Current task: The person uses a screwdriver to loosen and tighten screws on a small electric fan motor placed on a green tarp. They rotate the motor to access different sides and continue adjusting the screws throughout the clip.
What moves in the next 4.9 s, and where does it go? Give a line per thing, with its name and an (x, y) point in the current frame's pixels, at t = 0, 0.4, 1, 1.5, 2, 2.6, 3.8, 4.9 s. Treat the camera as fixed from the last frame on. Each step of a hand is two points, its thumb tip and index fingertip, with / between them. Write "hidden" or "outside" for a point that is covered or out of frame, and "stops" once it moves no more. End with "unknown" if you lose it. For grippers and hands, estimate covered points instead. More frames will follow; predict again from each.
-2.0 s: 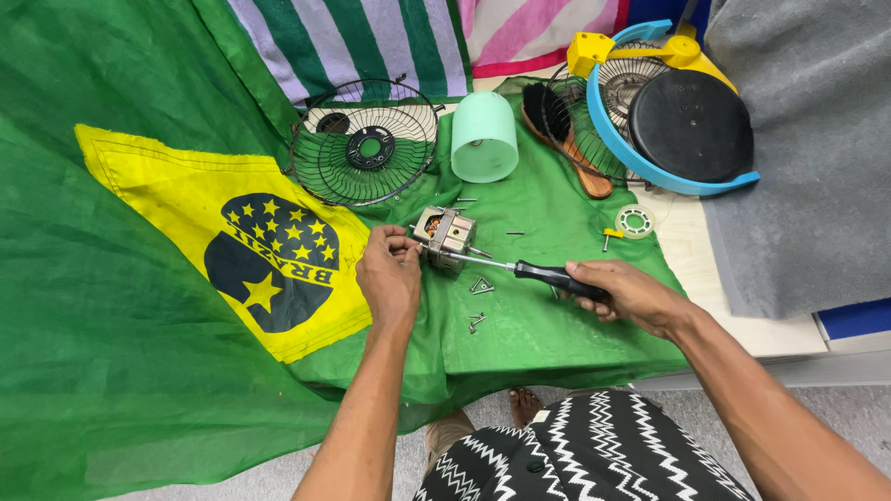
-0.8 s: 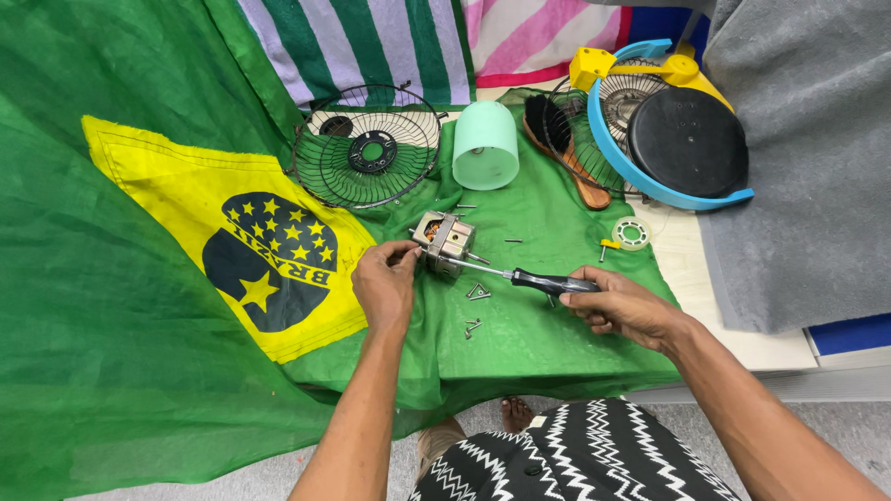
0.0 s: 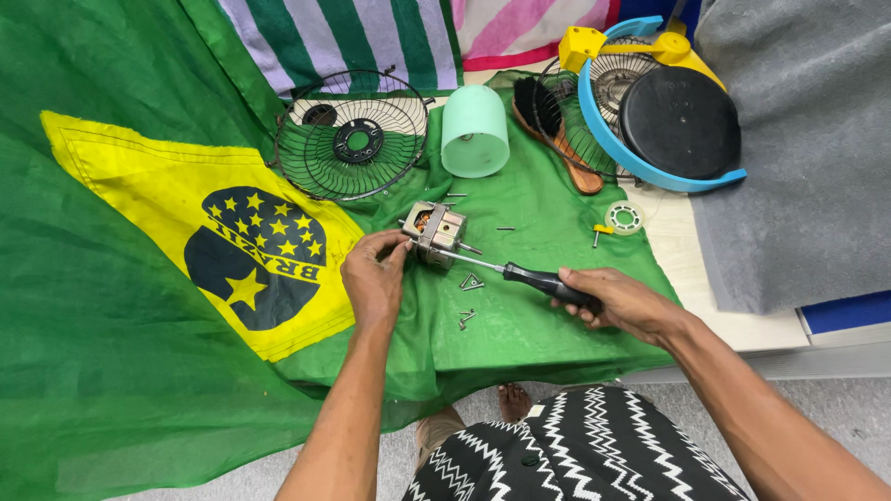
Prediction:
right hand: (563, 275)/(558, 305) (557, 286)/(558, 303) (567, 266)/(565, 292) (567, 262)/(561, 289) (569, 255)/(570, 278) (579, 259)/(579, 279) (581, 252)/(579, 280) (578, 261)/(569, 270)

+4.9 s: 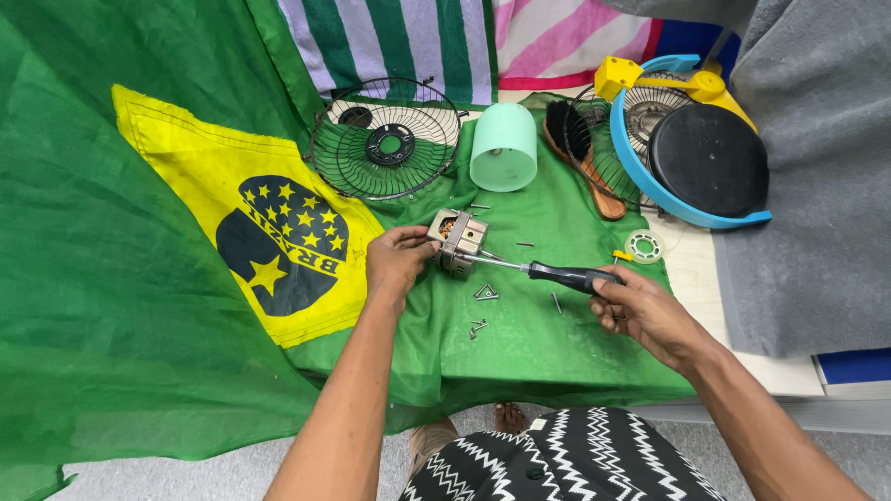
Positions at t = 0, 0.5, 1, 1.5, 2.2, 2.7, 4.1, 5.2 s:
black-handled screwdriver: (539, 271) (539, 276) (538, 274) (537, 275) (537, 273) (537, 274) (529, 287) (547, 267)
left hand: (437, 246)/(427, 230) (435, 242)/(428, 241) (434, 245)/(427, 245) (435, 244)/(426, 245) (432, 246)/(425, 246) (435, 246)/(425, 247) (440, 247)/(431, 248) (441, 246)/(432, 250)
right hand: (598, 281)/(588, 289) (599, 267)/(581, 288) (595, 271)/(586, 294) (594, 270)/(588, 300) (587, 292)/(593, 275) (594, 289)/(594, 282) (577, 274)/(568, 293) (611, 266)/(591, 270)

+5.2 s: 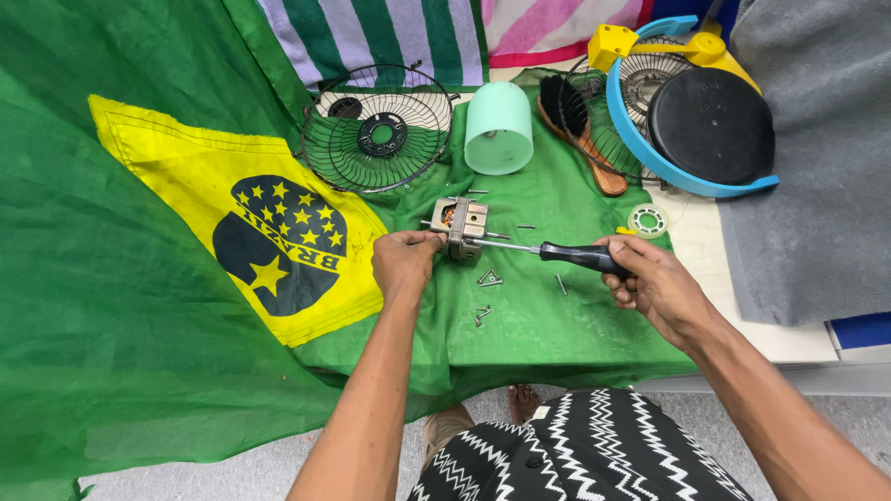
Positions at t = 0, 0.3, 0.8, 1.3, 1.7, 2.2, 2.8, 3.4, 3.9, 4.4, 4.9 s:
black-handled screwdriver: (550, 252) (550, 252) (549, 254) (548, 257) (548, 257) (547, 261) (545, 265) (543, 274) (549, 261) stops
right hand: (615, 247)/(595, 252) (614, 249)/(594, 254) (613, 252)/(594, 254) (609, 257)/(587, 256) (610, 258)/(587, 256) (610, 262)/(585, 263) (603, 277)/(583, 265) (596, 293)/(579, 269) (604, 280)/(588, 260) (605, 280)/(586, 261) (608, 265)/(583, 265)

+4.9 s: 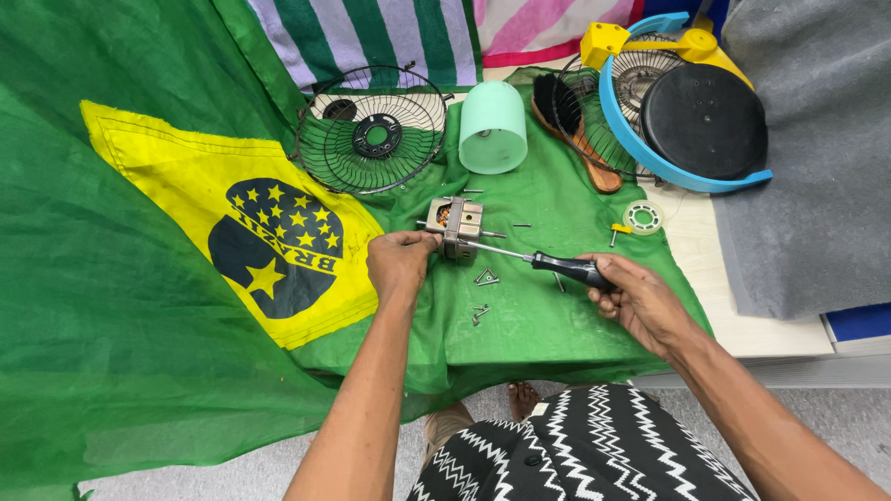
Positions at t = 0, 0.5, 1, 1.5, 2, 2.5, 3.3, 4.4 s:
black-handled screwdriver: (542, 260) (544, 263) (545, 259) (552, 258) (543, 251) (544, 252) (543, 245) (551, 238)
right hand: (602, 262)/(577, 263) (606, 251)/(598, 284) (606, 244)/(598, 275) (616, 255)/(606, 272) (608, 251)/(591, 254) (610, 236)/(599, 272) (608, 242)/(593, 243) (616, 227)/(611, 227)

